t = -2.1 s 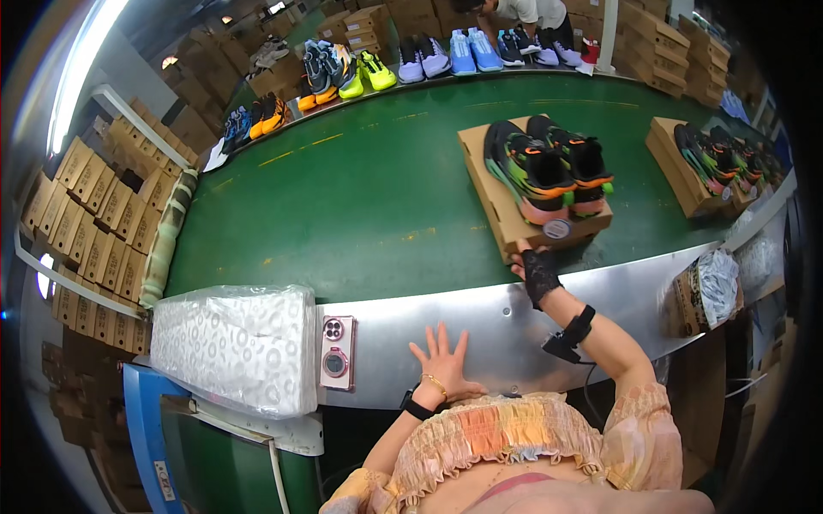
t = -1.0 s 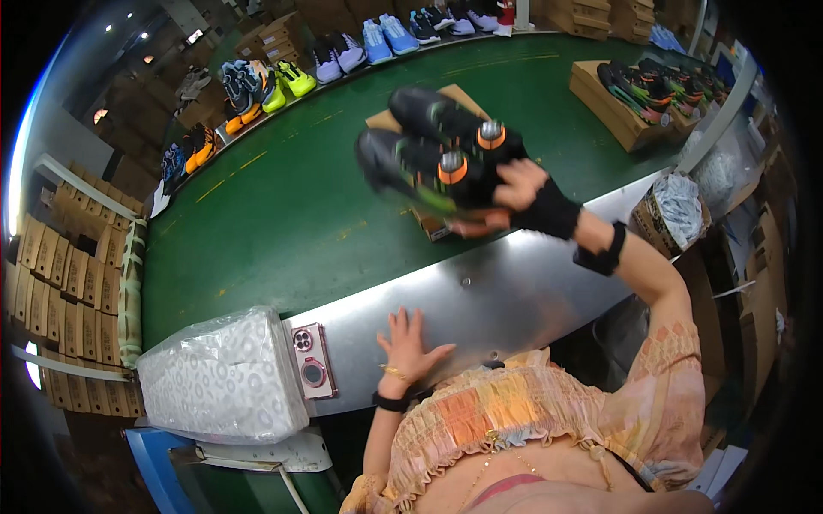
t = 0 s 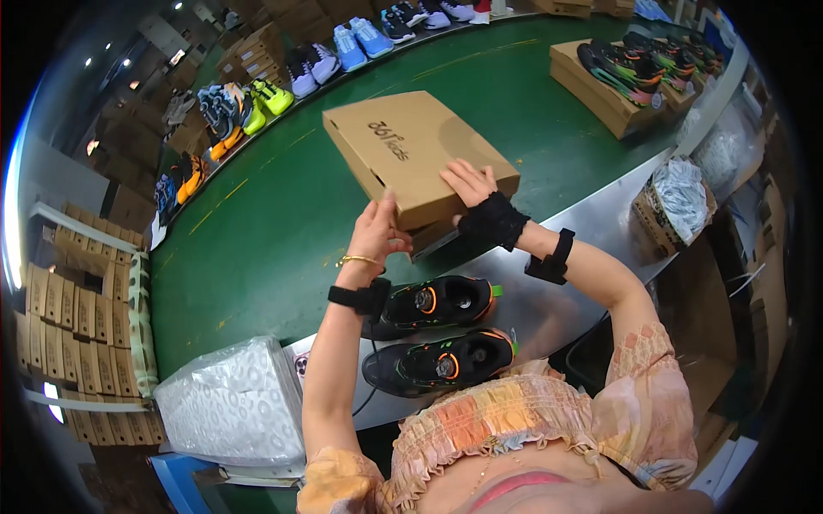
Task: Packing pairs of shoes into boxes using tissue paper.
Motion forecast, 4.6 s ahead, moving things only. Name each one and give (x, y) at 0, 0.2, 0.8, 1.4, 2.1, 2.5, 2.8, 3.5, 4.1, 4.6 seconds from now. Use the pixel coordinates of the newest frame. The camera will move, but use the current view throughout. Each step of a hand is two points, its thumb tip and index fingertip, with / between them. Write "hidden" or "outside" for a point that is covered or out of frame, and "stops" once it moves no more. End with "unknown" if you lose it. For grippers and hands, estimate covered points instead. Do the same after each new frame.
brown cardboard shoebox: (419, 161) (422, 178) (440, 171) (440, 171) (431, 180) (432, 181) (440, 191) stops
black, green and orange sneaker: (437, 362) (437, 362) (437, 362) (437, 362) (437, 362) (437, 362) (437, 362) (437, 362) (426, 363) (356, 219)
small white desiccant packet: hidden hidden hidden (538, 138) (384, 256) (384, 256) (384, 256) (384, 256) (384, 256) hidden
patterned white tissue sheet: hidden hidden hidden hidden (232, 406) (198, 343) (289, 246) (460, 139) (425, 116) (382, 114)
left hand: (395, 195)/(404, 208) (410, 241)/(399, 236) (355, 266)/(354, 253) (263, 408)/(246, 411) (254, 403)/(257, 406) (158, 346)/(160, 337) (351, 169)/(329, 155) (324, 245)/(336, 277) (351, 243)/(352, 253) (349, 262)/(349, 265)
right hand: (460, 215)/(447, 176) (503, 141)/(513, 117) (658, 186)/(659, 187) (552, 140)/(547, 133) (441, 261)/(424, 250) (416, 279)/(400, 254) (387, 180)/(398, 189) (600, 89)/(619, 90) (488, 366)/(495, 365) (440, 250)/(431, 244)

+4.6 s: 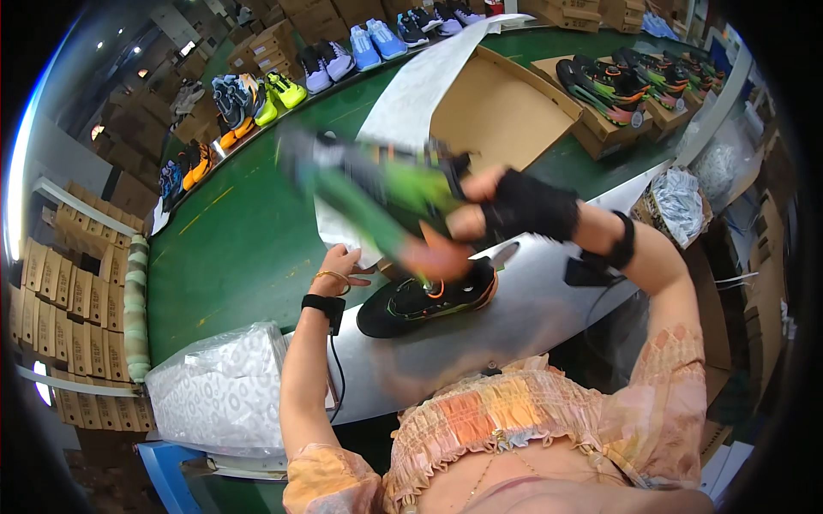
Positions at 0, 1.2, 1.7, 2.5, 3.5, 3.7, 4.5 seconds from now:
brown cardboard shoebox: (476, 141) (476, 141) (420, 174) (409, 187) (409, 187) (401, 188) (361, 217)
black, green and orange sneaker: (427, 301) (427, 301) (427, 301) (427, 283) (369, 192) (387, 200) hidden
patterned white tissue sheet: (405, 109) (396, 142) (424, 155) (415, 160) (415, 160) (415, 160) hidden
left hand: (362, 250)/(361, 253) (326, 223)/(316, 217) (355, 200)/(359, 201) (412, 305)/(386, 250) (335, 180)/(362, 181) (370, 187)/(383, 206) (315, 246)/(325, 246)
right hand: (462, 228)/(451, 226) (381, 219)/(395, 220) (465, 199)/(471, 183) (481, 287)/(473, 260) (481, 264)/(474, 249) (452, 233)/(451, 224) (434, 225)/(410, 210)

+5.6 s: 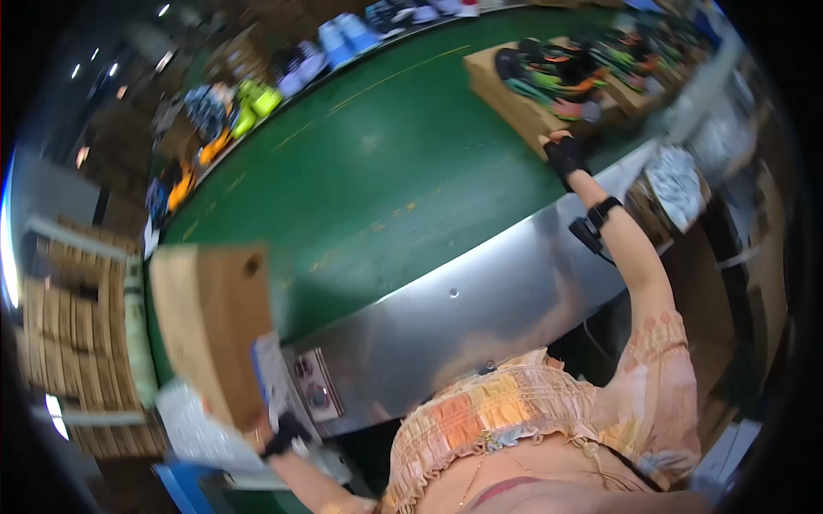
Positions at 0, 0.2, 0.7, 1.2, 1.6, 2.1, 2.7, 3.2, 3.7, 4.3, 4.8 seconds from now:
brown cardboard shoebox: (219, 332) (202, 435) hidden hidden hidden hidden hidden hidden hidden hidden hidden
brown cardboard shoebox: (534, 109) (528, 104) (473, 160) (427, 206) (427, 206) (427, 206) (379, 184) (405, 163) (451, 155) (449, 168) (438, 173)
black, green and orange sneaker: (545, 85) (535, 83) (447, 142) (392, 183) (390, 179) (380, 191) (451, 284) (476, 337) stops
black, green and orange sneaker: (566, 62) (557, 63) (492, 119) (443, 162) (437, 158) (431, 172) (443, 203) (466, 287) stops
left hand: (222, 379)/(239, 355) (237, 448)/(246, 439) (225, 418)/(221, 409) (358, 227)/(351, 211) (377, 150)/(369, 144) (352, 211)/(351, 218) (341, 208)/(344, 221) (378, 165)/(381, 155) (342, 186)/(335, 197) (351, 267)/(346, 247) (223, 342)/(232, 330)
right hand: (533, 139)/(545, 134) (539, 122)/(544, 137) (454, 204)/(458, 217) (451, 146)/(444, 133) (429, 117)/(427, 112) (426, 156)/(411, 132) (501, 257)/(473, 245) (437, 182)/(428, 146) (524, 100)/(513, 82) (649, 190)/(648, 189) (543, 136)/(535, 125)

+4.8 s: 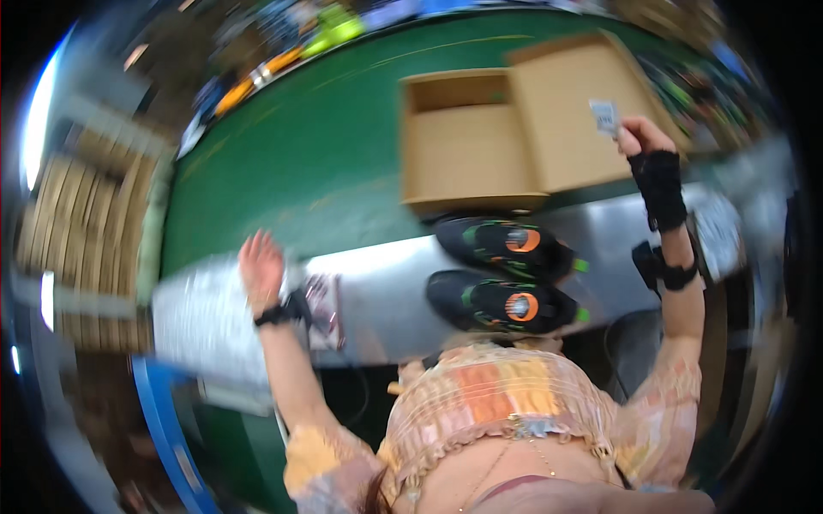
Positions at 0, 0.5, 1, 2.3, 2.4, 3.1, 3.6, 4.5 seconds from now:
brown cardboard shoebox: (514, 135) (497, 138) (488, 132) (464, 91) (464, 91) (464, 91) (464, 91) (472, 149)
black, green and orange sneaker: (502, 303) (502, 303) (502, 303) (502, 303) (502, 303) (494, 310) (431, 162) hidden
small white desiccant packet: (604, 117) (414, 188) (414, 188) hidden hidden hidden hidden hidden
patterned white tissue sheet: hidden hidden (226, 332) (534, 137) (533, 139) (492, 109) (481, 97) (489, 109)
left hand: (247, 241)/(259, 232) (285, 312)/(258, 314) (220, 313)/(227, 315) (376, 187)/(367, 204) (376, 196)/(380, 214) (371, 163)/(356, 170) (331, 173)/(318, 183) (482, 179)/(468, 155)
right hand: (619, 135)/(614, 123) (489, 201)/(461, 194) (486, 213)/(457, 204) (704, 124)/(710, 127) (702, 126)/(706, 126) (534, 340)/(524, 291) (496, 162)/(486, 133) (547, 177)/(545, 145)

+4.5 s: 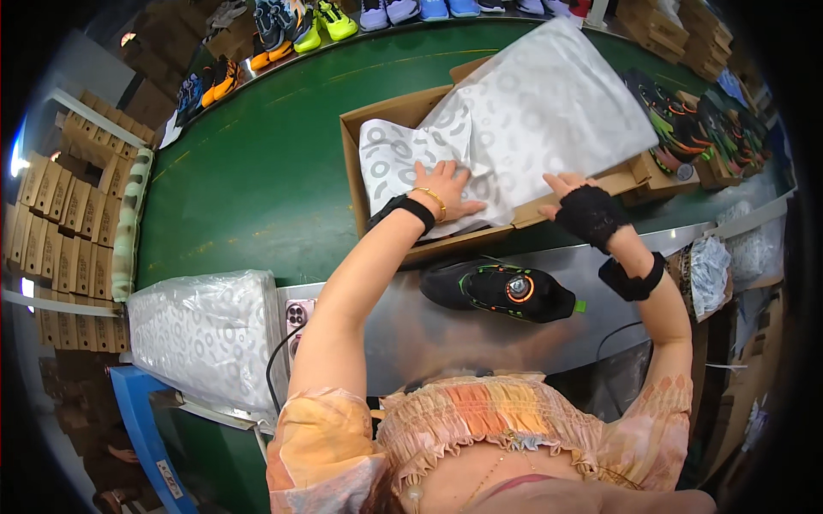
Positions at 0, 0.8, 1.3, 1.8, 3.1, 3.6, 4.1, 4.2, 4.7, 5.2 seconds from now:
brown cardboard shoebox: (469, 173) (467, 168) (467, 168) (459, 166) (252, 237) hidden hidden hidden hidden hidden
black, green and orange sneaker: (499, 289) (511, 293) (406, 175) (422, 166) hidden hidden hidden hidden hidden hidden
brown cardboard shoebox: (662, 177) (662, 177) (662, 177) (662, 177) (631, 148) (615, 158) (589, 222) stops
black, green and orange sneaker: (660, 128) (660, 128) (660, 128) (660, 128) (638, 125) (613, 123) (550, 147) (542, 143) (516, 212) (443, 354)
black, green and orange sneaker: (684, 122) (684, 122) (684, 122) (684, 122) (665, 116) (647, 119) (596, 123) (588, 125) (565, 156) (432, 296)
left hand: (476, 204)/(462, 176) (484, 319)/(489, 259) (409, 191)/(412, 177) (419, 167)/(414, 179) (213, 318)/(231, 289) (188, 387)/(194, 376) (238, 311)/(238, 299) (248, 312)/(249, 301) (246, 314)/(250, 306) (436, 247)/(435, 235)
right hand: (548, 213)/(549, 177) (559, 272)/(548, 282) (524, 245)/(512, 249) (498, 213)/(497, 207) (596, 179)/(610, 166) (611, 175)/(602, 188) (588, 163)/(598, 141) (585, 158)/(590, 137) (574, 236)/(586, 230) (477, 315)/(483, 309)

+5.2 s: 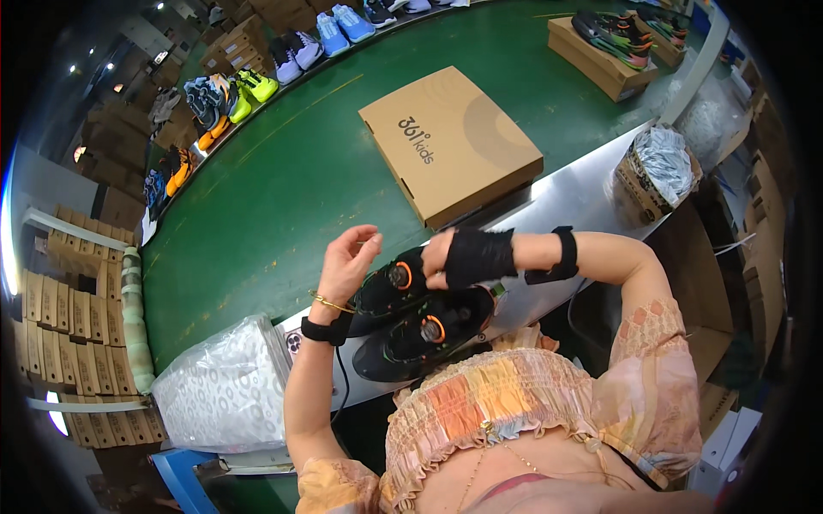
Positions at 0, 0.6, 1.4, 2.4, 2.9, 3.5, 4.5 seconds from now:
brown cardboard shoebox: (450, 145) (446, 147) (428, 154) (428, 154) (418, 158) (393, 184) (393, 184)
patterned white tissue sheet: hidden hidden hidden hidden (224, 394) (284, 201) (447, 140)
left hand: (377, 239)/(377, 231) (388, 194)/(369, 194) (325, 251)/(324, 244) (262, 391)/(243, 394) (174, 398)/(179, 400) (327, 125)/(309, 126) (297, 256)/(294, 259)
right hand: (437, 285)/(442, 279) (484, 141)/(500, 108) (668, 159)/(670, 162) (422, 194)/(433, 187) (463, 185)/(460, 181) (393, 127)/(406, 141) (597, 89)/(598, 109)

